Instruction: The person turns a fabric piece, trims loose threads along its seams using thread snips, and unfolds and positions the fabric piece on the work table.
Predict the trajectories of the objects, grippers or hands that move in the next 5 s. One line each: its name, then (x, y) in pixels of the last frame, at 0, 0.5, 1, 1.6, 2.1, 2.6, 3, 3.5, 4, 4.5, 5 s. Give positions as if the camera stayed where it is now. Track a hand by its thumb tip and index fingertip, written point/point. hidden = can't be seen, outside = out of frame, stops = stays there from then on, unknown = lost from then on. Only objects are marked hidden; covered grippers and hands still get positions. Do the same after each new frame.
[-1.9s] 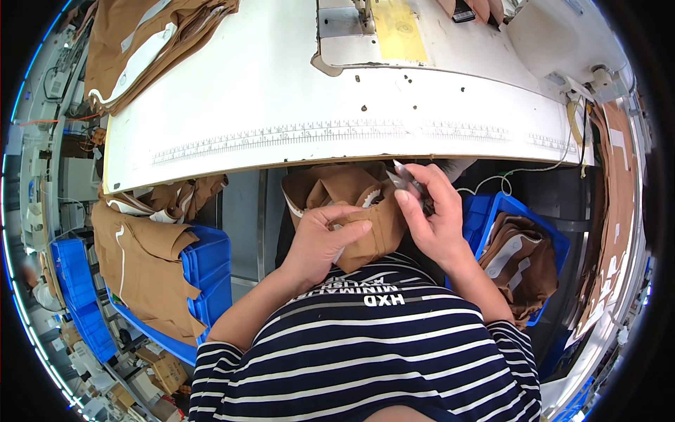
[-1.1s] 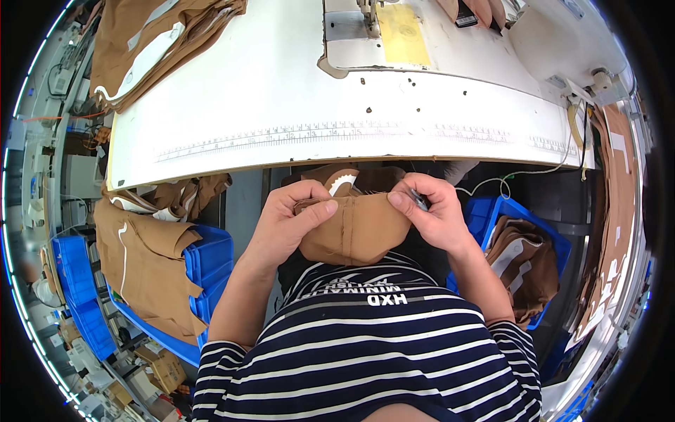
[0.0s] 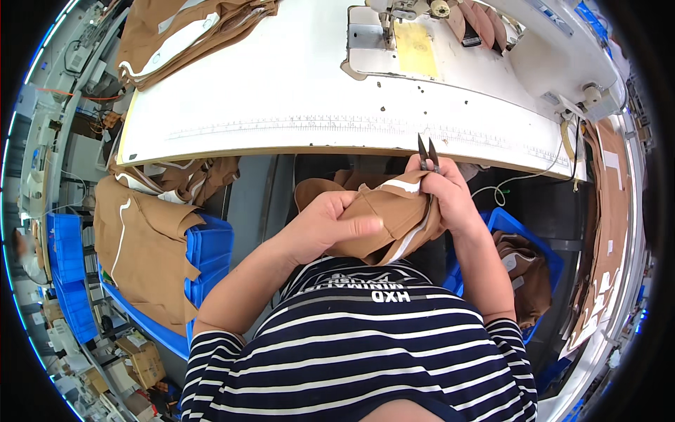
brown fabric piece with white trim: (385, 216) (378, 222) (383, 224) (395, 208) (401, 207) (401, 210) (402, 212) (401, 212) (401, 207) (399, 206) (416, 218)
metal thread snips: (428, 158) (413, 183) (419, 189) (493, 97) (496, 112) stops
left hand: (373, 209)/(383, 210) (378, 232)/(381, 218) (380, 241)/(379, 231) (383, 205)/(388, 189) (400, 179)/(403, 177) (403, 209)/(402, 203) (404, 204)/(405, 200) (405, 206)/(406, 204) (406, 182)/(404, 199) (372, 212)/(370, 190) (370, 211)/(359, 210)
right hand: (420, 184)/(409, 187) (389, 229)/(386, 213) (394, 237)/(391, 220) (464, 111)/(474, 101) (416, 204)/(408, 156) (415, 221)/(405, 208) (413, 222)/(404, 208) (412, 223)/(401, 206) (413, 216)/(403, 199) (428, 219)/(418, 194) (448, 255)/(449, 243)

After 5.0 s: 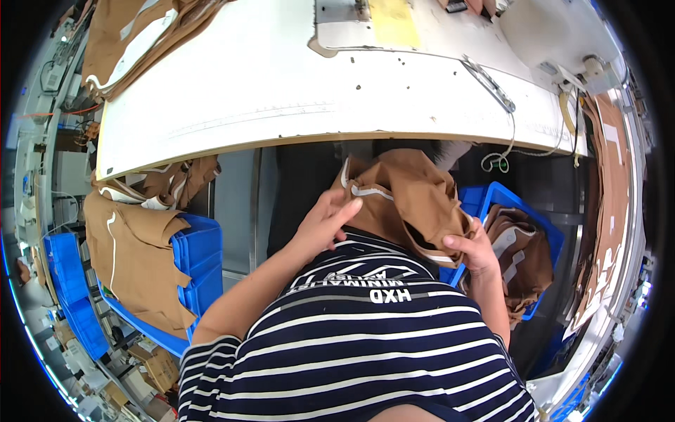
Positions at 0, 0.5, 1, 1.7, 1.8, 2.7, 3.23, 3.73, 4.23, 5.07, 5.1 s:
brown fabric piece with white trim: (406, 203) (411, 203) (399, 192) (394, 201) (394, 200) (393, 200) (392, 199) (390, 197) (392, 195) stops
metal thread snips: (489, 85) (489, 85) (489, 85) (489, 85) (489, 85) (489, 85) (489, 85) (489, 85) (486, 92) (413, 203) (413, 203)
left hand: (354, 201)/(345, 198) (351, 203)/(351, 204) (330, 159)/(345, 157) (375, 211)/(373, 180) (376, 209)/(374, 181) (372, 205)/(374, 195) (369, 195)/(369, 186) (364, 193)/(366, 183) (356, 194)/(357, 182) (360, 190)/(366, 177) (361, 190)/(367, 176)
right hand: (443, 240)/(443, 227) (457, 226)/(448, 206) (458, 210)/(469, 175) (387, 183)/(391, 203) (386, 183)/(393, 205) (392, 187)/(393, 196) (387, 197)/(394, 192) (404, 177)/(413, 174) (487, 98)/(495, 82) (405, 214)/(413, 212) (404, 214)/(412, 212)

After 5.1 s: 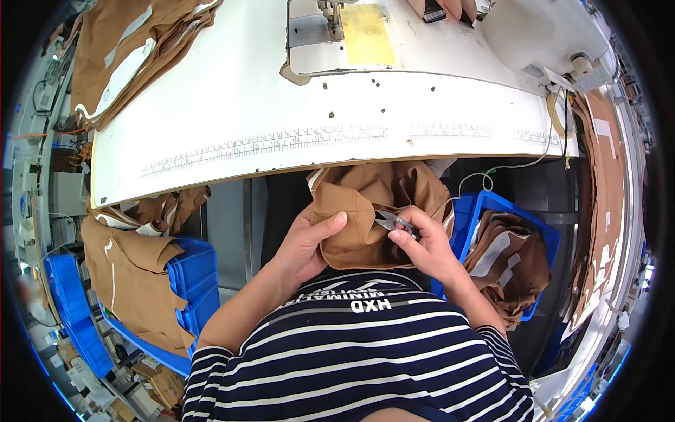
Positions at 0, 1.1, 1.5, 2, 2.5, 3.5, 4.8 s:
brown fabric piece with white trim: (374, 213) (371, 218) (360, 215) (360, 216) (353, 218) (365, 214) (358, 227)
metal thread snips: (399, 223) (419, 211) (387, 204) (389, 204) (459, 198) (415, 210) (389, 197)
left hand: (344, 214)/(352, 199) (350, 222)/(351, 200) (347, 228)/(347, 203) (349, 211)/(357, 213) (300, 234)/(302, 227) (320, 223)/(319, 193) (348, 256)/(347, 242)
right hand: (390, 234)/(398, 232) (404, 218)/(414, 219) (361, 219)/(366, 230) (370, 214)/(364, 227) (456, 190)/(438, 199) (392, 226)/(397, 215) (369, 215)/(368, 215)

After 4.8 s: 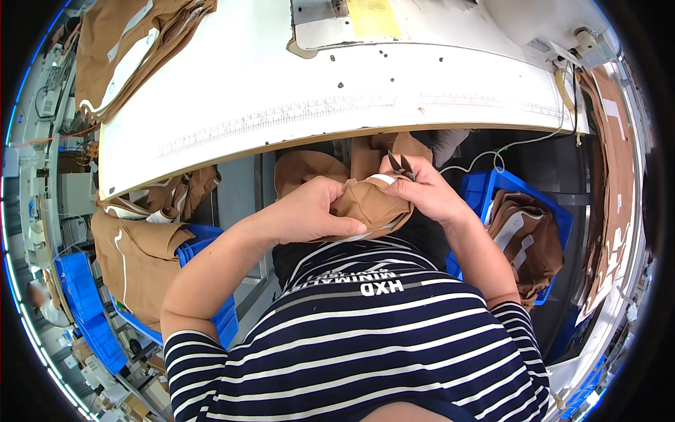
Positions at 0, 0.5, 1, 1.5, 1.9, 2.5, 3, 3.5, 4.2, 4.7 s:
brown fabric piece with white trim: (371, 200) (369, 203) (366, 201) (360, 192) (359, 202) (369, 203) (370, 201) (372, 202) (375, 201) (376, 198)
metal thread snips: (402, 169) (398, 182) (393, 176) (432, 253) (414, 158) (429, 155) (421, 156) (399, 181) (403, 178) (405, 176)
left hand: (362, 230)/(361, 216) (367, 231)/(367, 217) (360, 228)/(365, 214) (326, 192)/(330, 173) (336, 187)/(336, 168) (341, 183)/(337, 173) (350, 176)/(359, 179) (348, 173)/(360, 172) (353, 178)/(360, 176) (365, 177)/(371, 181)
right hand: (383, 188)/(382, 187) (377, 223)/(364, 202) (367, 206)/(360, 191) (390, 276)/(374, 239) (382, 173)/(378, 159) (394, 159)/(401, 175) (394, 154)/(403, 141) (394, 190)/(395, 162) unknown

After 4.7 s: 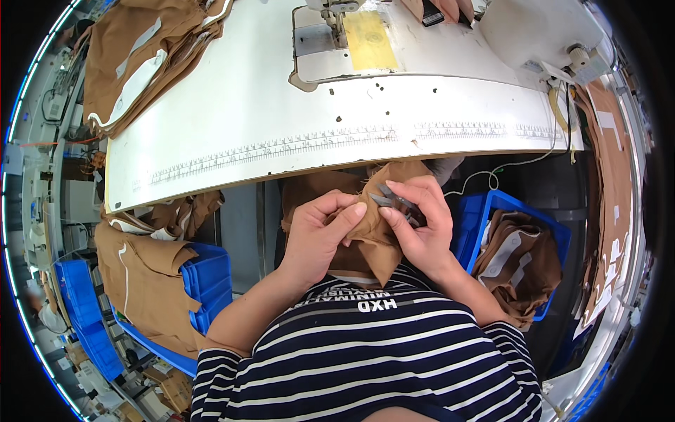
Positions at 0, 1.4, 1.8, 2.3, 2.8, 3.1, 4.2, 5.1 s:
right hand: (386, 211)/(391, 187) (394, 219)/(393, 195) (396, 221)/(395, 197) (382, 219)/(386, 198) (399, 217)/(398, 191) (395, 222)/(396, 198) (381, 225)/(386, 200) (382, 225)/(384, 199)

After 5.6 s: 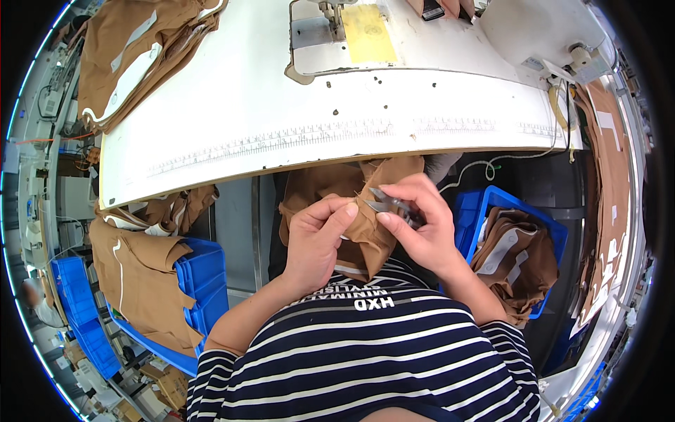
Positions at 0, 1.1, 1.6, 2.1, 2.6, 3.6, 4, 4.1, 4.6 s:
metal thread snips: (393, 206) (380, 221) (408, 189) (399, 204) (395, 208) (405, 203) (397, 208) (397, 208) (406, 198)
left hand: (351, 207)/(360, 206) (358, 215)/(366, 211) (351, 212)/(361, 209) (349, 211)/(361, 198) (352, 217)/(363, 200) (355, 223)/(365, 205) (353, 220)/(363, 201) (354, 220)/(363, 201) (373, 249)/(385, 231)
right hand: (382, 214)/(386, 189) (388, 208)/(392, 198) (385, 195)/(381, 189) (389, 214)/(397, 188) (389, 215)/(398, 192) (397, 209)/(403, 188) (390, 215)/(399, 194) (390, 215)/(399, 194) (403, 191)/(406, 179)

